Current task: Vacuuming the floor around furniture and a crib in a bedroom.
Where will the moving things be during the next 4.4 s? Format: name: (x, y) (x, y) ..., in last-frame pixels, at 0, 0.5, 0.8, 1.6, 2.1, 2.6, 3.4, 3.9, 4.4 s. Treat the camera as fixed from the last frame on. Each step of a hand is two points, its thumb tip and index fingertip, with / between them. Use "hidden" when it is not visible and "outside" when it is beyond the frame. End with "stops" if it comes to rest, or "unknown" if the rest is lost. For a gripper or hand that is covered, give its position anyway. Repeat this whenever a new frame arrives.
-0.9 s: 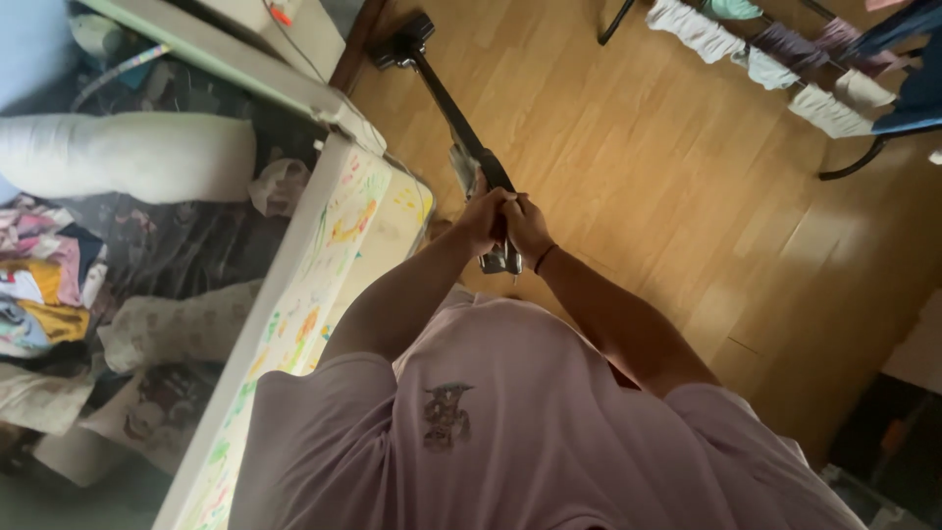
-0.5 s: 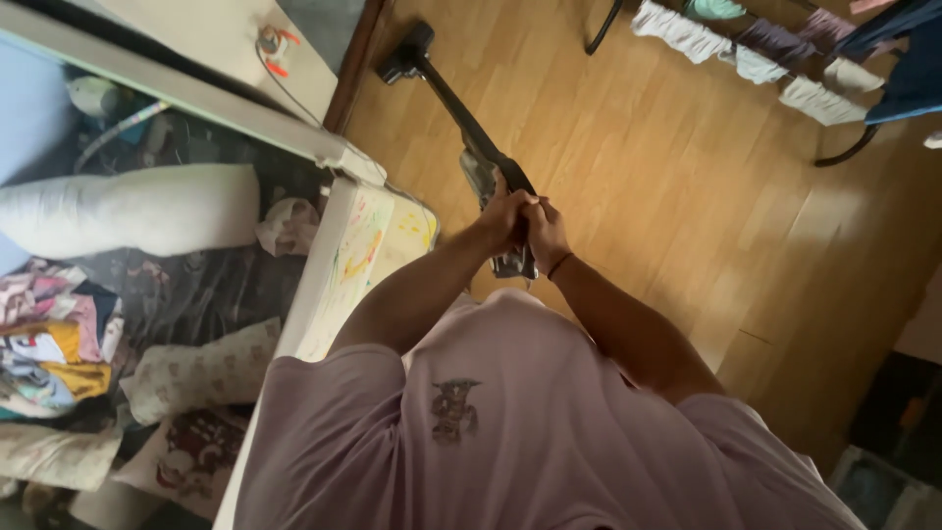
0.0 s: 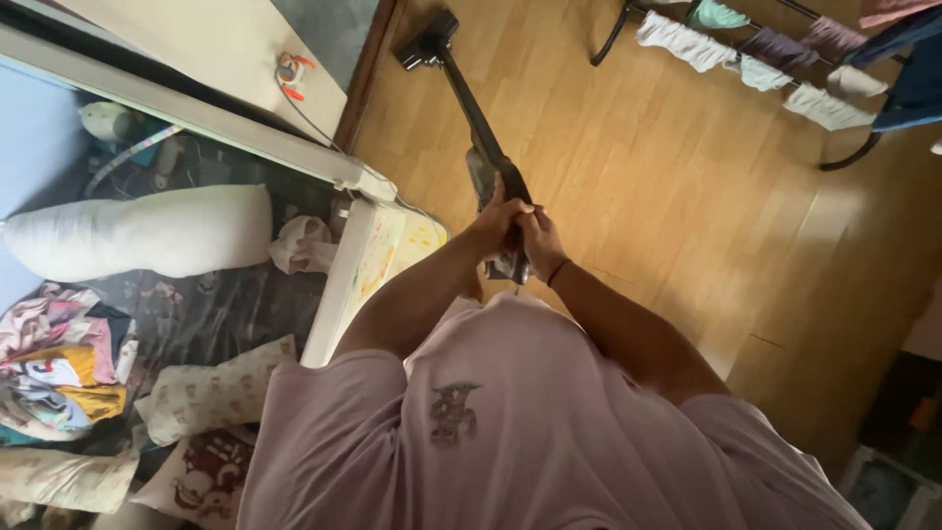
black stick vacuum cleaner: (484, 141) (443, 136) (459, 97) (481, 4) outside outside (511, 19) (535, 10) outside
left hand: (525, 204)/(498, 174) (448, 208)/(450, 165) (460, 165)/(462, 127) (477, 75)/(483, 58) (467, 50)/(468, 29) (424, 20)/(427, 7) (533, 96)/(529, 91) (552, 84)/(552, 76) (538, 55)/(544, 44)
right hand: (522, 213)/(513, 210) (438, 215)/(432, 209) (450, 180)/(446, 182) (472, 86)/(474, 94) (460, 64)/(456, 66) (417, 31)/(406, 36) (528, 102)/(513, 107) (545, 96)/(530, 101) (537, 60)/(528, 54)

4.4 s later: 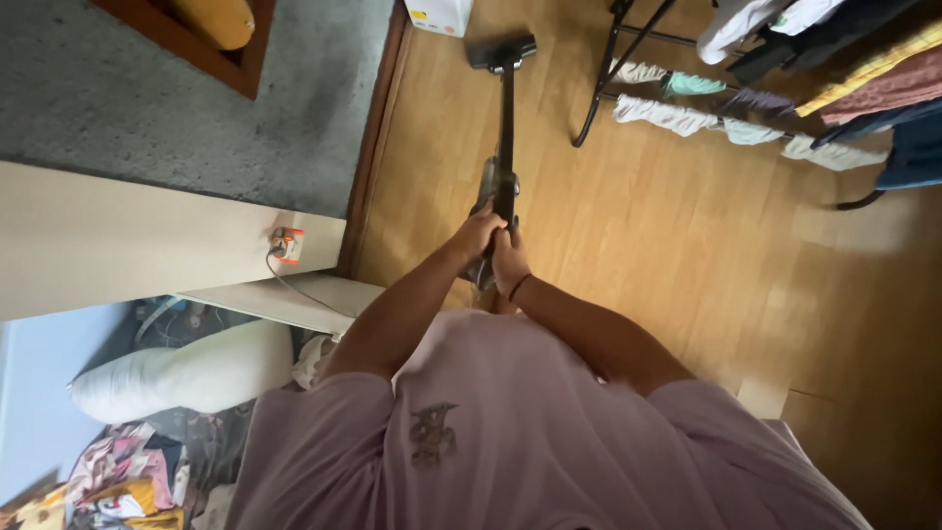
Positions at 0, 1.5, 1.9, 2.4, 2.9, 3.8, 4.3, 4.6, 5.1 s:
black stick vacuum cleaner: (505, 155) (488, 27) outside outside outside outside outside outside outside
left hand: (502, 219)/(509, 201) (489, 107)/(485, 106) (499, 60)/(491, 61) (520, 17)/(526, 25) (510, 49)/(524, 38) (512, 5)/(501, 9) outside (494, 2)/(489, 9) (495, 35)/(491, 40)
right hand: (501, 227)/(493, 216) (484, 101)/(480, 105) (492, 78)/(490, 87) (516, 24)/(516, 35) outside outside (491, 35)/(492, 40) (489, 42)/(500, 48) (511, 47)/(520, 59)

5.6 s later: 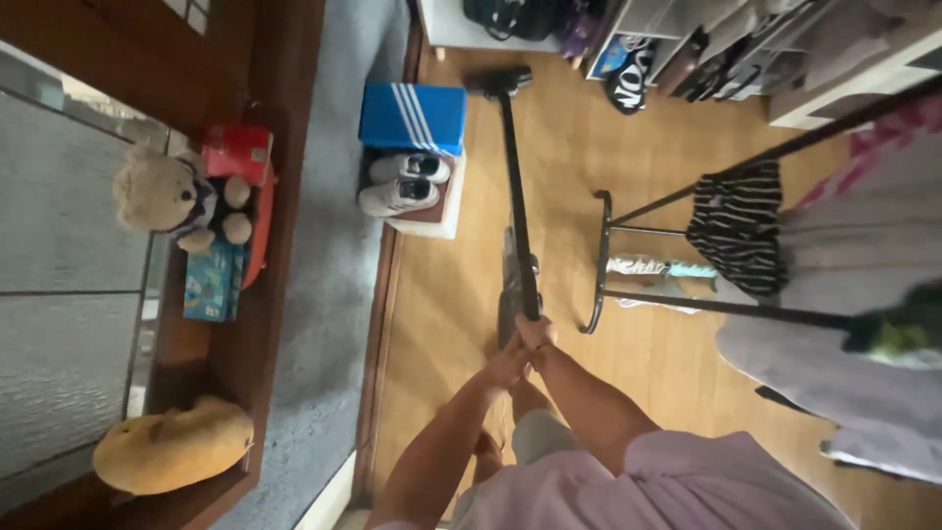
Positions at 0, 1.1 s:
black stick vacuum cleaner: (518, 218) (558, 205)
left hand: (533, 360)/(543, 350) (556, 354)/(535, 328)
right hand: (517, 316)/(521, 326) (548, 270)/(557, 282)

